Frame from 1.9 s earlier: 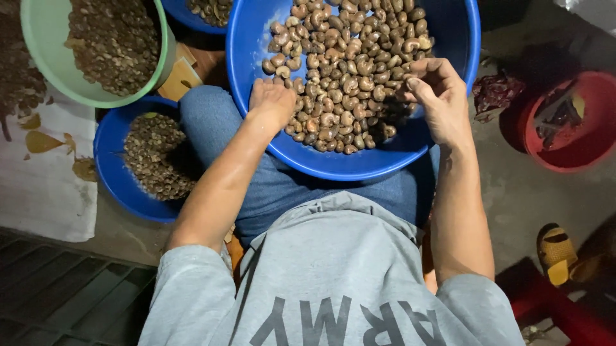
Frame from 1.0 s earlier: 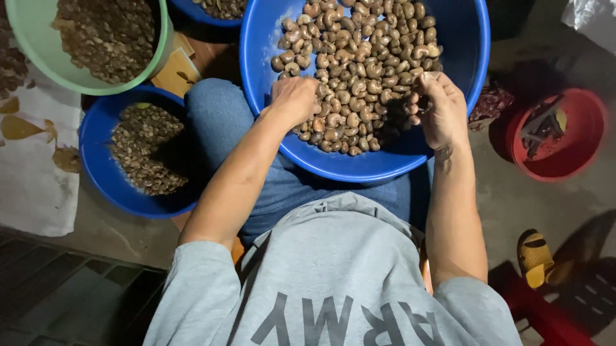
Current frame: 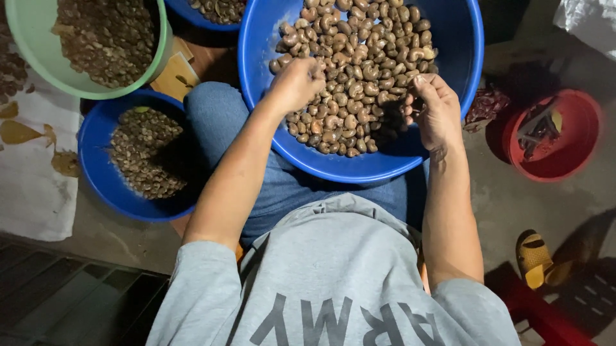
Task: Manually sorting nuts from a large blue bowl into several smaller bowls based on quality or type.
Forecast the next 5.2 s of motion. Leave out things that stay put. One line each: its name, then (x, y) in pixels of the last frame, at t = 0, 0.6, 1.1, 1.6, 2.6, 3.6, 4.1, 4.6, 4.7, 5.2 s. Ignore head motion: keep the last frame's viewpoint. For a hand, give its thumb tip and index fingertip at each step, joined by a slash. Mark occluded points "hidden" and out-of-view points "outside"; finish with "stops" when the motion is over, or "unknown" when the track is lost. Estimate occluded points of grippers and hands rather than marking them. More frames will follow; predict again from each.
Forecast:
handful of cashew nuts: (314, 73) (309, 73) (274, 36) (254, 38) (262, 41) (278, 58) (283, 58) (285, 57) (286, 58) hidden
handful of cashew nuts: (415, 100) (405, 107) hidden hidden hidden hidden hidden hidden hidden (393, 67)
left hand: (319, 83)/(320, 81) (326, 79)/(326, 76) (259, 18)/(279, 13) (239, 18)/(254, 12) (252, 20)/(266, 15) (277, 25)/(285, 41) (286, 31)/(292, 34) (288, 36)/(293, 39) (290, 39)/(293, 41) (305, 53)/(311, 61)
right hand: (419, 79)/(416, 82) (402, 84)/(403, 92) (315, 113)/(307, 103) (286, 115)/(293, 101) (292, 113)/(295, 89) (329, 127)/(314, 124) (328, 124)/(321, 108) (289, 100)/(291, 83) (287, 102)/(291, 86) (406, 44)/(383, 45)

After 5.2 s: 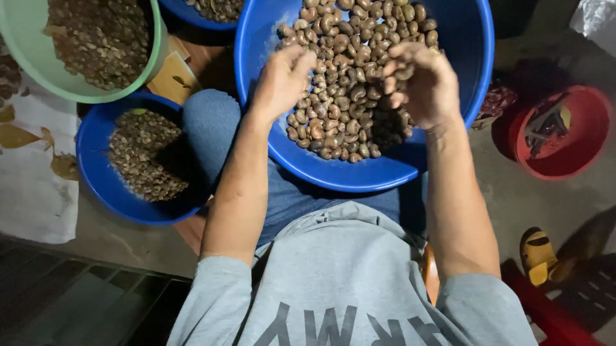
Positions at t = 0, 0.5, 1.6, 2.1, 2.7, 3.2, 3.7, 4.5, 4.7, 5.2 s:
handful of cashew nuts: (402, 75) (416, 88) hidden hidden hidden hidden hidden hidden hidden hidden
left hand: (310, 59)/(316, 66) (318, 103)/(320, 96) (319, 81)/(317, 72) (317, 91)/(312, 83) (306, 44)/(313, 46) (295, 37)/(302, 40) (303, 35)/(305, 46) (324, 91)/(323, 86) (315, 88)/(312, 84) (323, 56)/(331, 40)
right hand: (416, 53)/(392, 52) (428, 56)/(416, 70) (379, 82)/(380, 90) (371, 90)/(373, 95) (368, 93)/(373, 85) (334, 59)/(336, 56) (342, 88)/(343, 72) (410, 112)/(411, 102) (410, 112)/(410, 102) (413, 113)/(419, 105)

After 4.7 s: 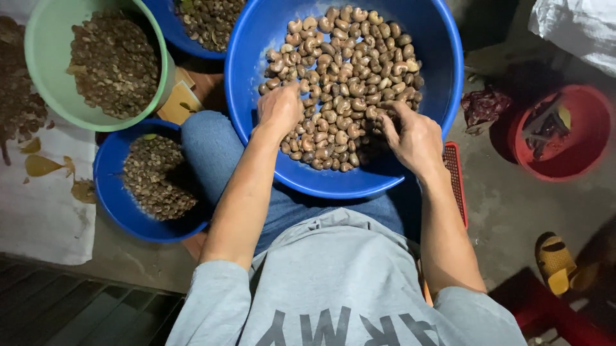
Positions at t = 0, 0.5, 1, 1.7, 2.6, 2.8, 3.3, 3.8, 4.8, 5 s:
left hand: (302, 101)/(299, 98) (307, 71)/(313, 57) (301, 54)/(302, 75) (298, 82)/(309, 66) (309, 109)/(318, 99) (303, 110)/(308, 105) (293, 124)/(291, 126) (295, 132)/(293, 135) (301, 135)/(298, 132) (297, 126)/(295, 125)
right hand: (386, 116)/(386, 107) (387, 117)/(393, 109) (387, 120)/(392, 108) (387, 119)/(393, 108) (386, 116)/(388, 107) (385, 116)/(389, 108) (386, 116)/(390, 110) (386, 116)/(389, 109) (388, 115)/(396, 116) (388, 116)/(393, 113)

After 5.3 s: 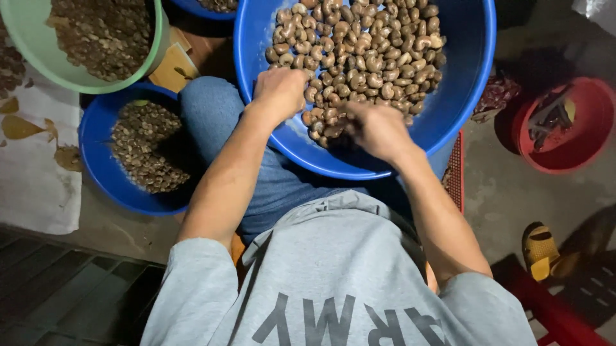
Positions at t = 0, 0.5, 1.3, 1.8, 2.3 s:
handful of cashew nuts: hidden hidden hidden (393, 118) (459, 185)
left hand: (299, 98)/(298, 93) (308, 67)/(304, 63) (354, 89)/(354, 91) (320, 64)/(330, 56) (328, 74)/(332, 70)
right hand: (348, 128)/(349, 116) (320, 129)/(321, 116) (340, 74)/(319, 83) (414, 87)/(389, 93) (475, 174)/(464, 174)

